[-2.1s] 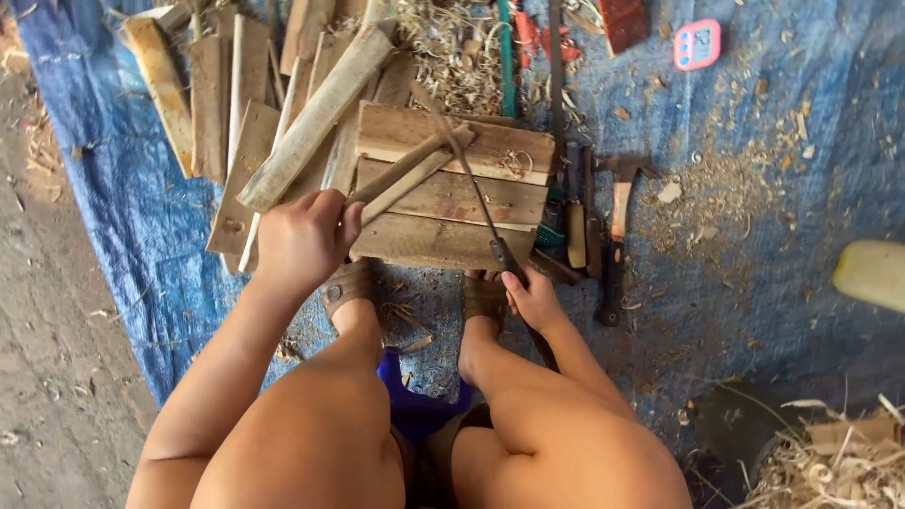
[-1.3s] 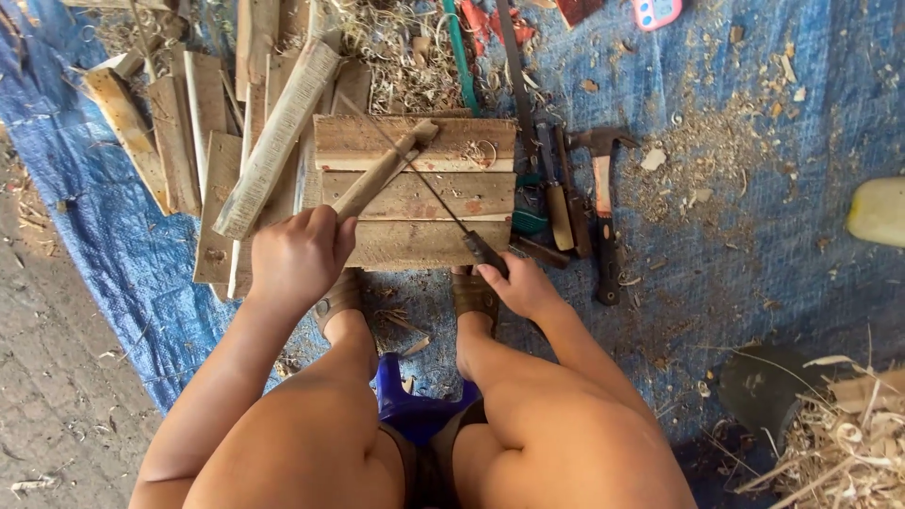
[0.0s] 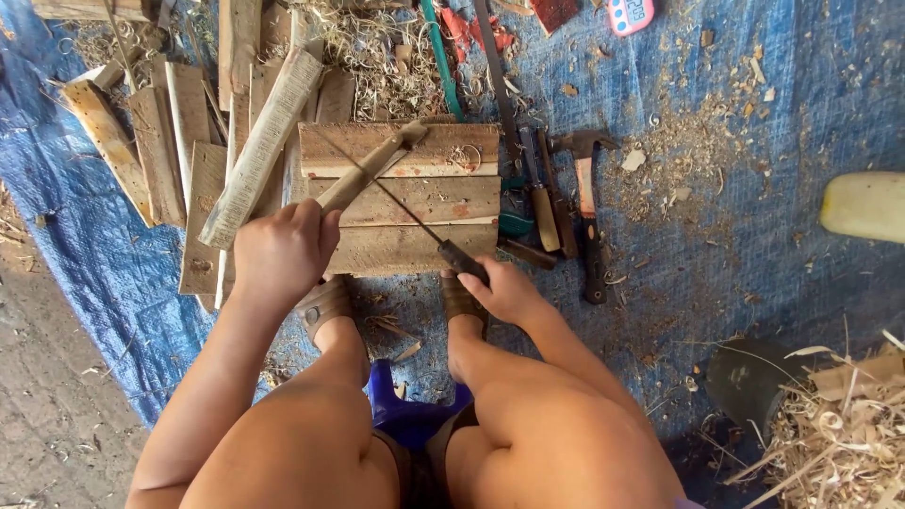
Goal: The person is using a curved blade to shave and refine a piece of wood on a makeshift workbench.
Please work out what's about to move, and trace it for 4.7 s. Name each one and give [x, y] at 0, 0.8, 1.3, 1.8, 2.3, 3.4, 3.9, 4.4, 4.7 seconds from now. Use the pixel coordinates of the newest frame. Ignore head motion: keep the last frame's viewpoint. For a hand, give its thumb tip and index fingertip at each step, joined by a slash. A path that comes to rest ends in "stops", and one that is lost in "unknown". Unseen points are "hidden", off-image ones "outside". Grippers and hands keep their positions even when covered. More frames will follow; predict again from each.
long-handled curved blade: [438, 242] [464, 226] [463, 225] [448, 234] [445, 238] [468, 237] [449, 233] [427, 230] [417, 239]
narrow wooden stick: [353, 180] [362, 195] [361, 191] [351, 183] [351, 186] [291, 185] [284, 177] [312, 168] [313, 170]
left hand: [337, 215]/[306, 234] [353, 233]/[320, 249] [354, 232]/[319, 248] [346, 221]/[313, 239] [346, 221]/[313, 242] [276, 211]/[254, 238] [259, 189]/[244, 190] [283, 203]/[274, 184] [289, 204]/[276, 185]
right hand: [462, 273]/[473, 268] [484, 257]/[495, 261] [482, 258]/[494, 260] [469, 271]/[487, 272] [468, 270]/[485, 268] [486, 269]/[495, 292] [470, 267]/[477, 271] [447, 261]/[459, 263] [441, 273]/[455, 270]

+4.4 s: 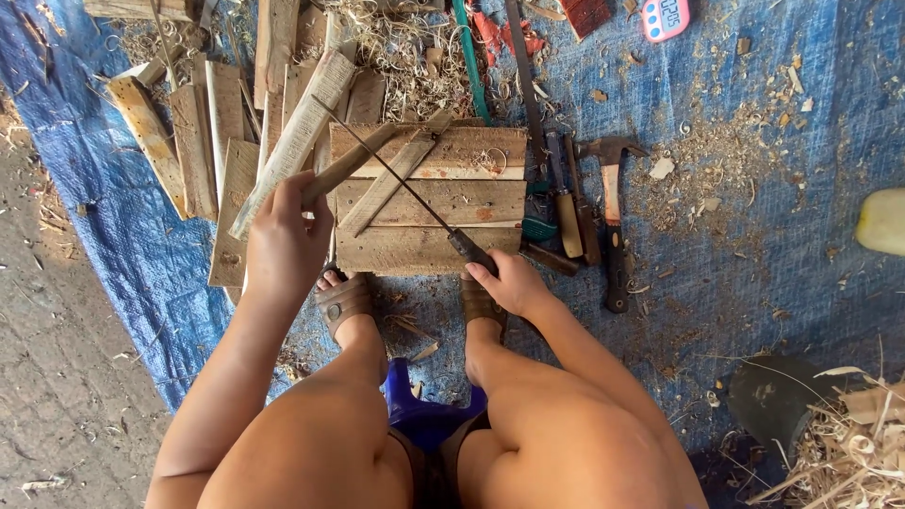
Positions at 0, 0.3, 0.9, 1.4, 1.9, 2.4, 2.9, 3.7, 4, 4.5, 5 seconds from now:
narrow wooden stick: [344, 165] [345, 167] [348, 170] [342, 176] [340, 172] [333, 168] [323, 162] [347, 165] stops
left hand: [315, 198]/[306, 180] [320, 199]/[309, 181] [326, 199]/[317, 184] [313, 209]/[305, 199] [313, 206]/[304, 199] [308, 202]/[299, 187] [288, 183]/[291, 174] [336, 186]/[313, 185] [334, 188]/[313, 189] [339, 188]/[314, 190] [342, 191]/[318, 194]

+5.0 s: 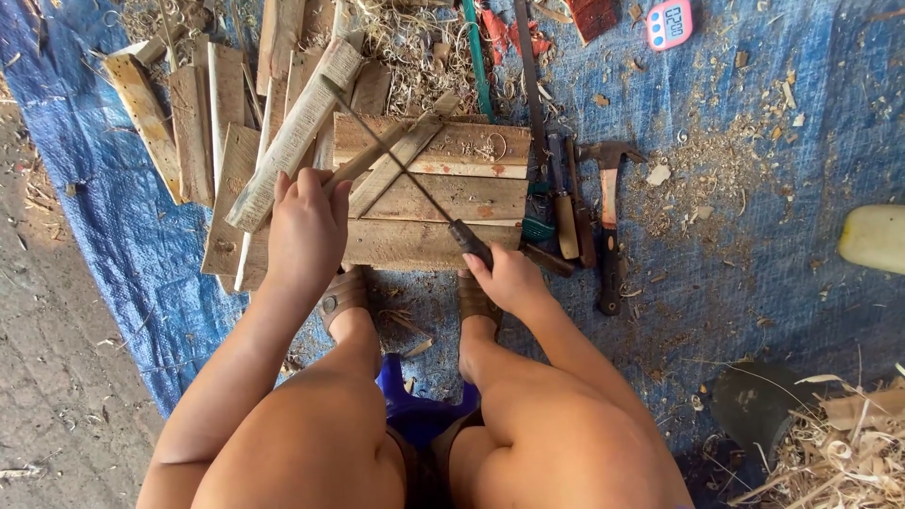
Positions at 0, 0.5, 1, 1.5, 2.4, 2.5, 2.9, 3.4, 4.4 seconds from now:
long-handled curved blade: [452, 222] [476, 218] [449, 228] [459, 222] [466, 215] [462, 222] [467, 219] [453, 226] [475, 218]
narrow wooden stick: [356, 163] [386, 195] [364, 164] [365, 160] [370, 158] [367, 160] [366, 160] [368, 160] [375, 166]
left hand: [352, 183]/[327, 185] [363, 216]/[344, 210] [351, 192]/[327, 187] [357, 182]/[336, 187] [363, 183]/[336, 187] [365, 183]/[338, 185] [358, 185]/[333, 183] [356, 191]/[330, 192] [356, 193]/[330, 199]
right hand: [466, 259]/[488, 269] [487, 251]/[494, 279] [469, 265]/[483, 271] [472, 257]/[491, 270] [478, 246]/[490, 270] [471, 255]/[489, 274] [479, 250]/[492, 274] [469, 262]/[483, 269] [486, 251]/[502, 266]

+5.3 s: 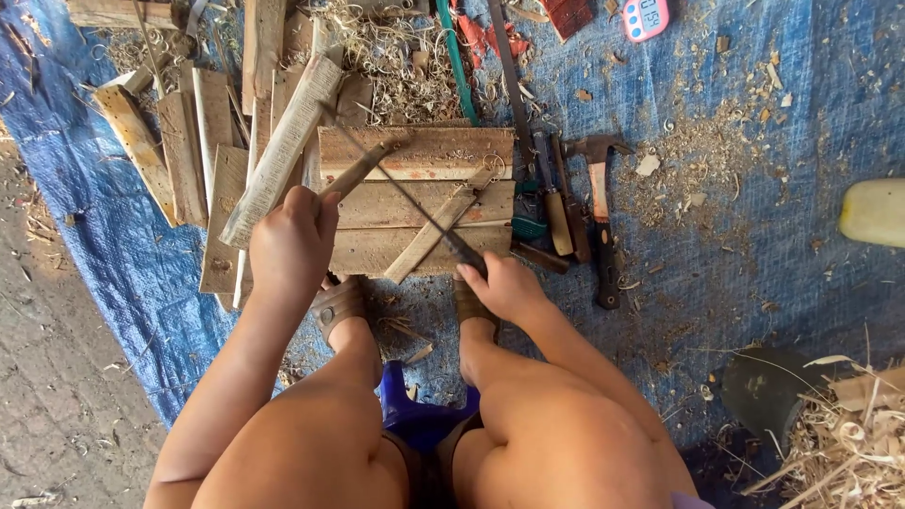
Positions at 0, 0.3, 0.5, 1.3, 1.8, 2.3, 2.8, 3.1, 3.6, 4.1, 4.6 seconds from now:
long-handled curved blade: [444, 233] [455, 225] [453, 227] [450, 217] [438, 227] [441, 237] [441, 231] [438, 232] [448, 235] [464, 221] [454, 223]
left hand: [335, 200]/[313, 220] [339, 203]/[314, 223] [337, 204]/[313, 219] [330, 202]/[317, 231] [317, 197]/[303, 224] [315, 194]/[307, 225] [306, 191]/[306, 217] [322, 203]/[304, 195] [352, 225]/[329, 199] [355, 224]/[333, 203] [360, 223]/[334, 206]
right hand: [459, 270]/[483, 275] [467, 263]/[490, 275] [468, 265]/[490, 270] [468, 252]/[481, 265] [450, 266]/[468, 277] [456, 271]/[475, 265] [456, 263]/[471, 259] [457, 263]/[470, 260] [463, 261]/[464, 281] [476, 240]/[489, 250] [469, 249]/[483, 267]

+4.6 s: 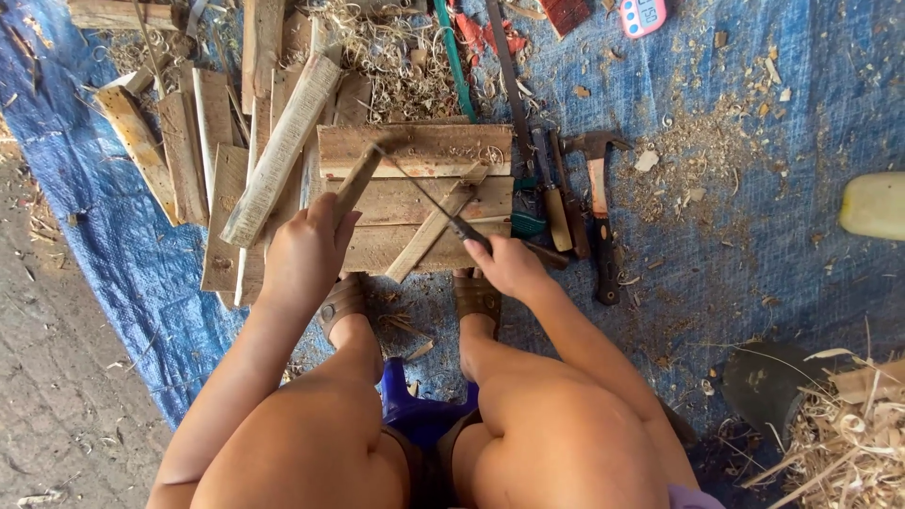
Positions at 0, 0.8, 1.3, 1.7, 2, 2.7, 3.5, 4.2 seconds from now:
long-handled curved blade: [452, 219] [451, 226] [446, 217] [441, 215] [437, 223] [450, 215] [450, 204] [433, 226]
left hand: [360, 218]/[333, 202] [356, 214]/[334, 208] [357, 206]/[330, 200] [346, 201]/[326, 202] [345, 202]/[326, 205] [338, 195]/[319, 210] [334, 193]/[315, 210] [347, 217]/[321, 217]
right hand: [468, 244]/[482, 262] [468, 251]/[482, 263] [464, 238]/[477, 245] [462, 237]/[474, 243] [462, 245]/[472, 246] [462, 241]/[474, 256] [471, 236]/[486, 253] [454, 247]/[467, 253]

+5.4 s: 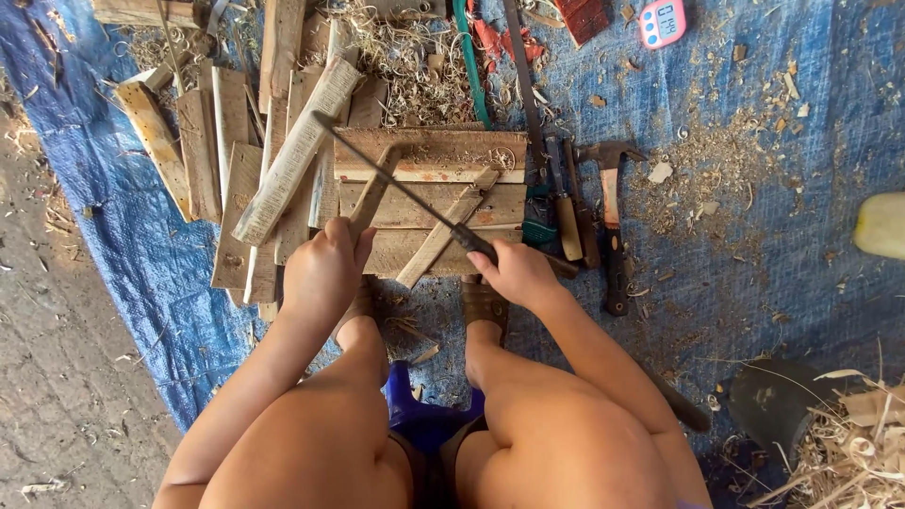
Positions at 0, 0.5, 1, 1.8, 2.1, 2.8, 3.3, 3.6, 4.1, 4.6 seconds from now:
long-handled curved blade: [457, 229] [446, 237] [444, 238] [447, 229] [456, 227] [451, 238] [454, 239] [443, 251] [464, 226] [464, 228]
right hand: [473, 258]/[489, 260] [464, 266]/[480, 268] [460, 261]/[478, 257] [463, 256]/[488, 263] [467, 256]/[491, 265] [462, 268]/[486, 271] [471, 261]/[488, 261] [464, 277]/[487, 270] [474, 250]/[492, 257] [476, 250]/[490, 266]

